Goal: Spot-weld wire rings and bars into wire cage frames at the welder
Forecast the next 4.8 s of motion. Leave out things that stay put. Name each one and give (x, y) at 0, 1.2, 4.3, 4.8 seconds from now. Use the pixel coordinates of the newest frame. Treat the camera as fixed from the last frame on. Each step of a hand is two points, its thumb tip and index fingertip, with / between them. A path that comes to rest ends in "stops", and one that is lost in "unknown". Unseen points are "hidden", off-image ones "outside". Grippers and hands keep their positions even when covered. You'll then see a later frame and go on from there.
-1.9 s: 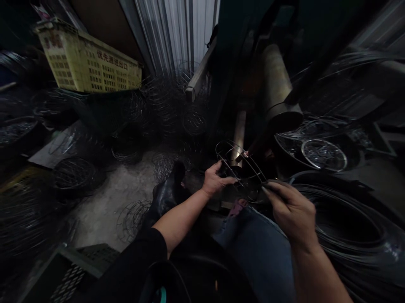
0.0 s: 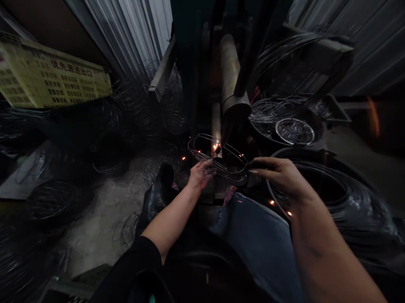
round wire cage frame: (220, 160) (230, 160) hidden (131, 242)
left hand: (211, 161)/(208, 161) (206, 158)/(214, 167) unknown
right hand: (248, 169)/(248, 164) (234, 175)/(234, 171) unknown

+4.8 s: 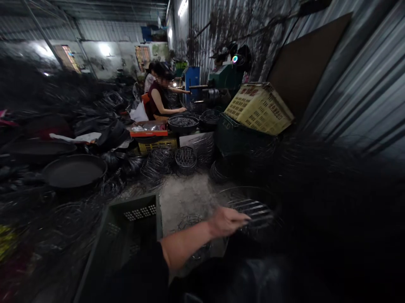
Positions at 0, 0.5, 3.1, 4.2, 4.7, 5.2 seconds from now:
round wire cage frame: (247, 210) outside outside hidden hidden outside
left hand: (249, 225)/(251, 222) outside unknown

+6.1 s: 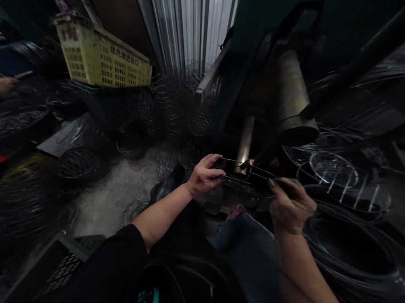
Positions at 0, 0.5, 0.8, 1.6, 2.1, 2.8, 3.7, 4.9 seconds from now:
left hand: (222, 179)/(226, 176) (223, 173)/(227, 170) (223, 172)/(227, 170) (259, 196)/(246, 176) (242, 182)/(239, 174) (240, 179)/(237, 180) (227, 167)/(233, 176) (242, 190)/(232, 165)
right hand: (269, 181)/(273, 183) (271, 173)/(275, 176) (271, 173)/(276, 175) (277, 195)/(281, 191) (260, 182)/(258, 184) (266, 215)/(268, 211) (263, 183)/(263, 182) (265, 210)/(268, 207)

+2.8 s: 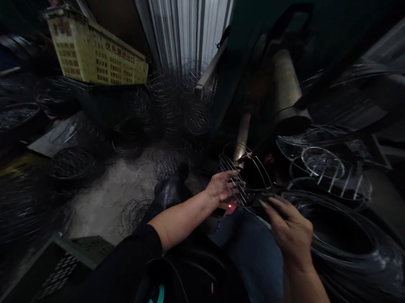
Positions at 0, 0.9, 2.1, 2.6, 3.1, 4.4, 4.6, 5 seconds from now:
round wire cage frame: (246, 177) (242, 174) (245, 176) (241, 169) (242, 174) (238, 170) stops
left hand: (238, 172)/(235, 173) (226, 161)/(231, 170) (240, 183)/(230, 160) (238, 170)/(231, 159) (233, 168)/(229, 165) (223, 162)/(226, 170) stops
right hand: (264, 204)/(265, 200) (260, 174)/(260, 174) (263, 199)/(265, 197) (259, 171)/(254, 172) (264, 196)/(262, 195) (260, 175)/(256, 176) (257, 171)/(253, 174) (257, 170)/(251, 171)

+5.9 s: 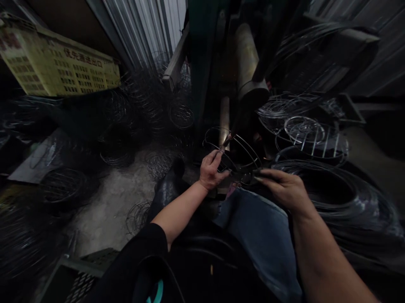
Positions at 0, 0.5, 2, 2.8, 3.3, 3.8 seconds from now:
round wire cage frame: (233, 157) (230, 163) (228, 156) (228, 157) (230, 158) (225, 186)
left hand: (231, 172)/(224, 154) (227, 172)/(217, 153) (225, 162)/(216, 152) unknown
right hand: (258, 180)/(258, 177) (251, 171)/(247, 171) (248, 161)/(251, 156) (245, 151)/(250, 147) (246, 151)/(249, 146) (241, 228)/(235, 224)

